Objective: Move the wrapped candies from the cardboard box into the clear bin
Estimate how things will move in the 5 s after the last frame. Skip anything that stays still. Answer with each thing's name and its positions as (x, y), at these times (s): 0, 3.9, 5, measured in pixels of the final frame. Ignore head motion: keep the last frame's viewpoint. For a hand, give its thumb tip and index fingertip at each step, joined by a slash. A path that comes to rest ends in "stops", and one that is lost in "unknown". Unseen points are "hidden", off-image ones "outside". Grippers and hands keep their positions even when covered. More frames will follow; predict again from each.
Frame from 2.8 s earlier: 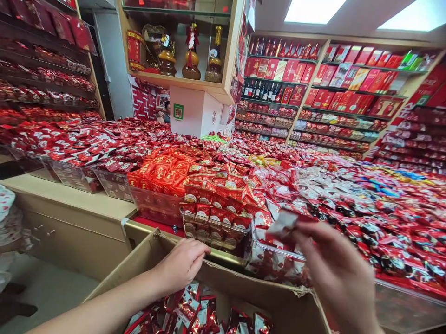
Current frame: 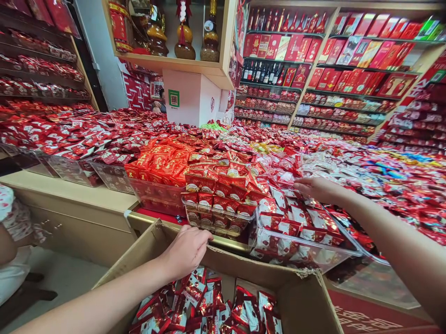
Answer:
red and white wrapped candy: hidden (211, 292) (219, 246)
left hand: (205, 241)/(212, 243) (207, 231)/(215, 233) (221, 257)/(217, 228)
right hand: (296, 186)/(294, 188) (202, 300)/(206, 284) (232, 241)/(235, 241)

